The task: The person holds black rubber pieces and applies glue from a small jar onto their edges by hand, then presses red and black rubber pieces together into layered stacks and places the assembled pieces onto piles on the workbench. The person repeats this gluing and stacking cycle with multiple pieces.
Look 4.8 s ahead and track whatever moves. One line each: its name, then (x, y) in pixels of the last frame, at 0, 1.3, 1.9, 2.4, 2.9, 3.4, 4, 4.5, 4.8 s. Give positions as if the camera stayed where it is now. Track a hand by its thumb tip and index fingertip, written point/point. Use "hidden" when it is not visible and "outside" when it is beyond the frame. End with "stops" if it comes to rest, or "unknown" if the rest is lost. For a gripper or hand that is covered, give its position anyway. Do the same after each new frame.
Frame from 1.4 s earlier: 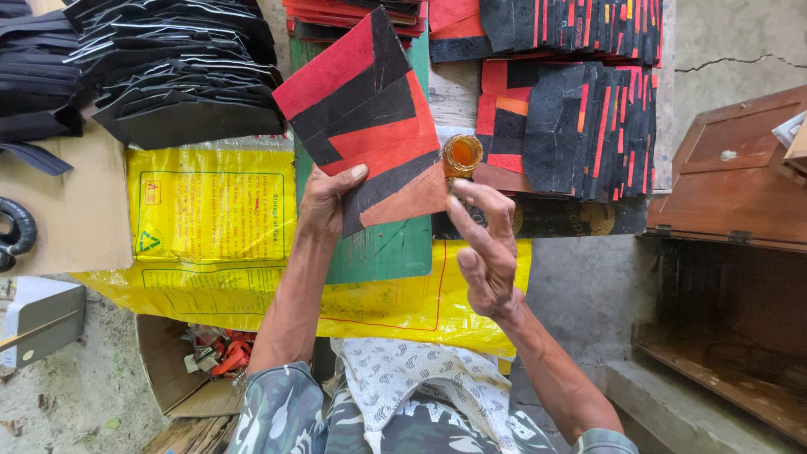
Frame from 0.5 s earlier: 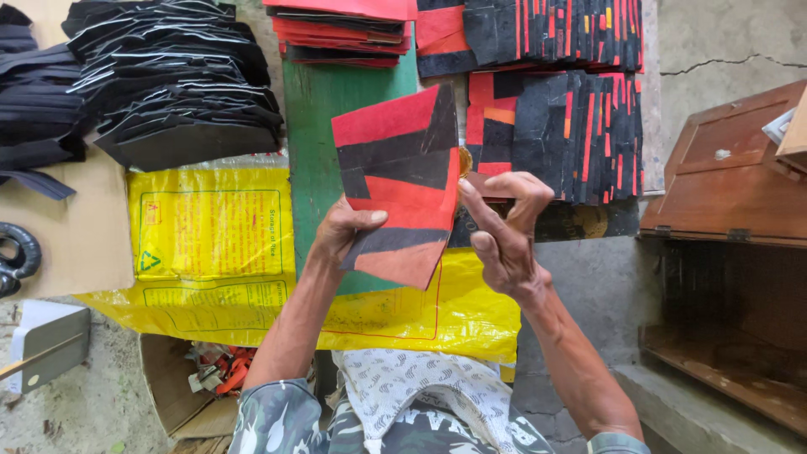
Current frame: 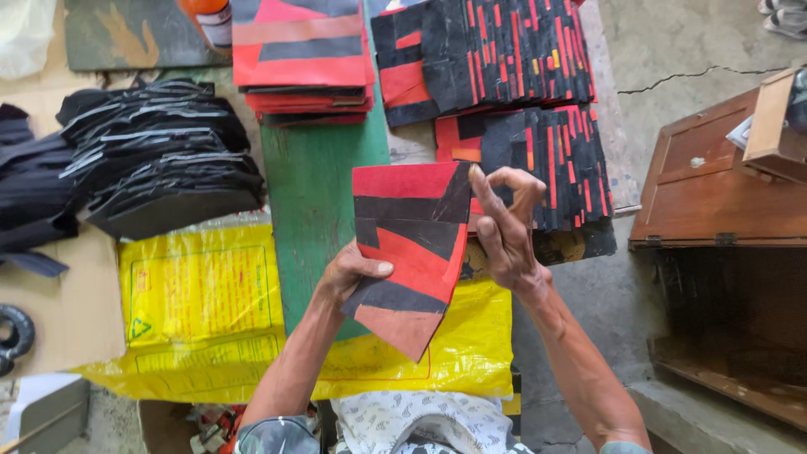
red and black patchwork panel with tan corner: (410, 250) outside outside outside outside outside hidden hidden hidden
long black rubber piece: (179, 212) (179, 212) (179, 212) (179, 212) (179, 212) (179, 212) (179, 212) (185, 213) (193, 235)
left hand: (385, 270)/(408, 230) outside outside outside outside outside (237, 223)/(235, 201) (250, 227)/(247, 210) (208, 224)/(201, 232)
right hand: (485, 222)/(480, 169) (585, 202)/(609, 172) (575, 208)/(603, 179) (584, 224)/(613, 197) (580, 226)/(606, 200) (507, 209)/(527, 181) (452, 218)/(445, 193) (464, 214)/(445, 191) (463, 218)/(441, 204)

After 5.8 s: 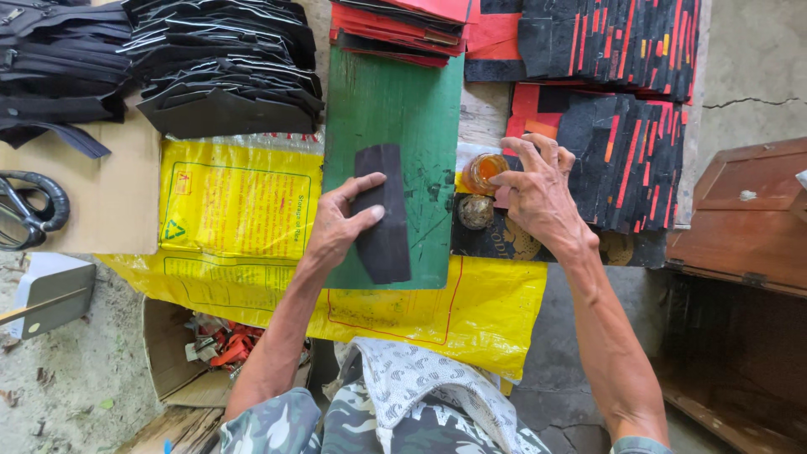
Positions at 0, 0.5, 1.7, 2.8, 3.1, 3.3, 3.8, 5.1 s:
long black rubber piece: (382, 212) (440, 229) (448, 207) (435, 173) (449, 157) (449, 154) (443, 146) (437, 140)
left hand: (380, 213)/(381, 183) (443, 221)/(450, 170) (459, 204)/(454, 147) (446, 166)/(434, 143) (458, 196)/(450, 133) (463, 194)/(453, 129) (459, 186)/(446, 122) (448, 174)/(435, 114)
right hand: (506, 199)/(493, 187) (511, 181)/(512, 159) (479, 221)/(480, 192) (518, 229)/(504, 207) (490, 223)/(494, 177) (487, 222)/(487, 177) (484, 236)/(482, 196) (496, 273)/(477, 228)

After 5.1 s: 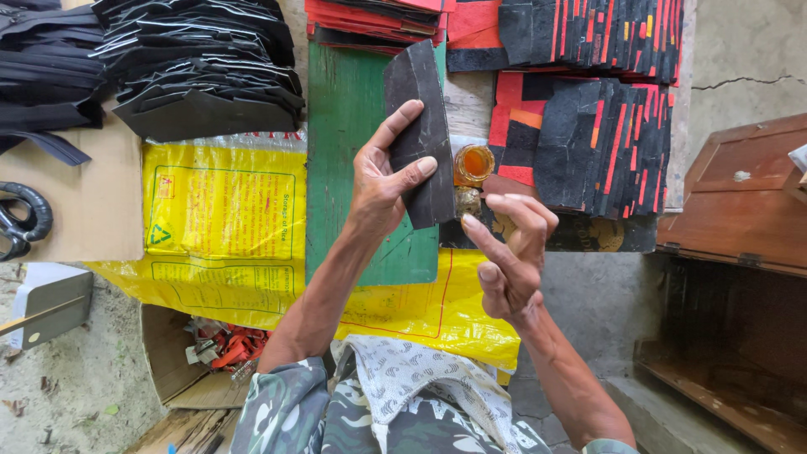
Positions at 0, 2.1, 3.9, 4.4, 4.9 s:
long black rubber piece: (420, 134) hidden outside stops
right hand: (482, 265)/(463, 220) (615, 180)/(634, 145) (538, 168)/(556, 140) (491, 187)/(484, 158) (480, 193)/(469, 178)

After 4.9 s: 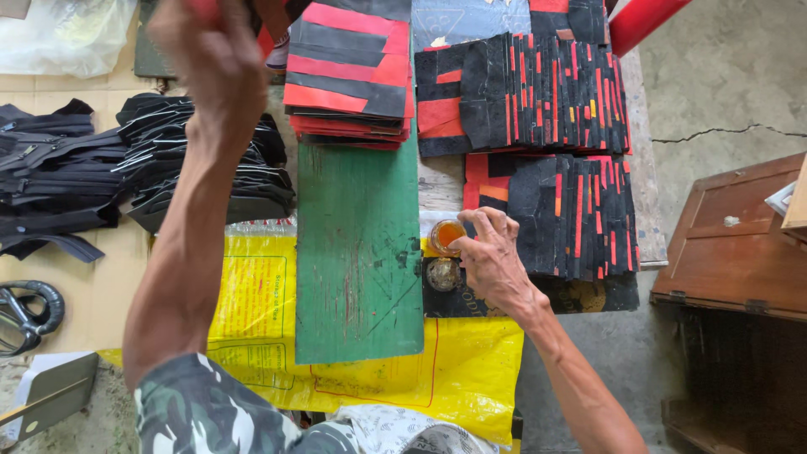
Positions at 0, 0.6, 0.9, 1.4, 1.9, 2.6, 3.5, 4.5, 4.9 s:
red and black patchwork panel with yellow stripe: (258, 15) (316, 118) (321, 130) (337, 218) (410, 281) (405, 272) (402, 250) (409, 262) (398, 245)
left hand: outside (235, 143)/(295, 142) (301, 150)/(313, 142) (326, 238)/(327, 206) (394, 289)/(400, 261) (389, 283)/(394, 258) (391, 272)/(390, 239) (394, 279)/(399, 238) (388, 267)/(388, 226)
right hand: (465, 259)/(453, 246) (468, 258)/(455, 246) (469, 256)/(456, 244) (487, 229)/(473, 210) (492, 221)/(494, 189) (485, 232)/(484, 202) (471, 245)/(474, 213) (482, 235)/(480, 181) (464, 257)/(466, 213)

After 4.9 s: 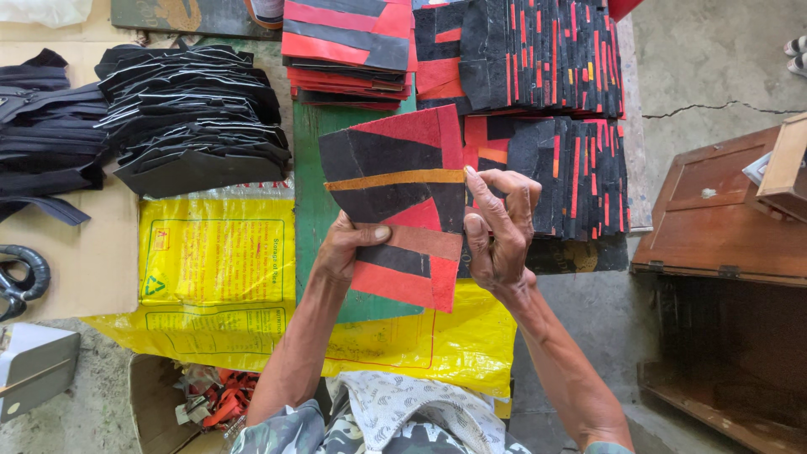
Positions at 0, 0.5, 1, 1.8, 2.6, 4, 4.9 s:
red and black patchwork panel with yellow stripe: (398, 206) (401, 192) (404, 190) (398, 176) (380, 157) (381, 145) (379, 140)
left hand: (385, 232)/(385, 192) (386, 222)/(381, 188) (389, 220)/(386, 187) (386, 209)/(383, 178) (373, 198)/(367, 167) (376, 195)/(368, 153) (378, 192)/(373, 151)
right hand: (467, 214)/(468, 172) (478, 207)/(483, 163) (482, 208)/(483, 169) (479, 221)/(473, 182) (486, 221)/(467, 196) (478, 221)/(472, 187) (459, 236)/(466, 202)

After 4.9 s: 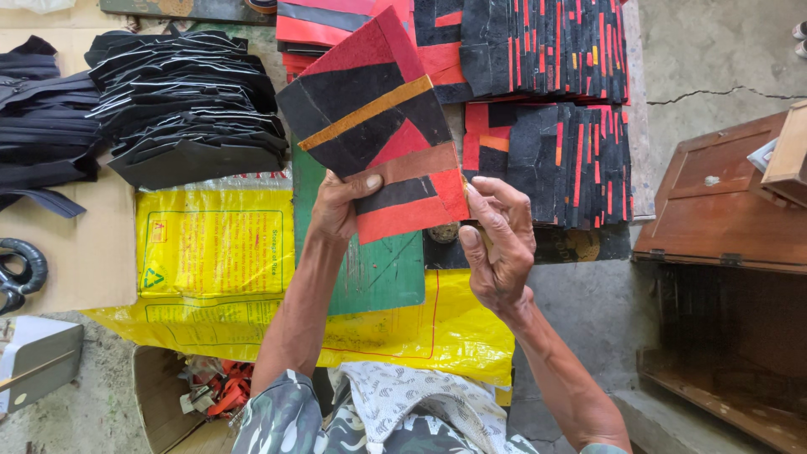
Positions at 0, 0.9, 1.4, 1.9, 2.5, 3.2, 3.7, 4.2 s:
red and black patchwork panel with yellow stripe: (378, 129) (387, 135) (500, 107) outside outside outside outside outside
left hand: (378, 182)/(372, 140) (383, 188)/(383, 141) (458, 125)/(488, 80) outside outside outside outside (264, 143)/(261, 130)
right hand: (461, 227)/(468, 191) (487, 230)/(467, 178) (632, 127)/(663, 86) (574, 182)/(607, 152) (538, 204)/(569, 173) (538, 202)/(566, 172) (500, 196)/(513, 174) (486, 196)/(488, 172)

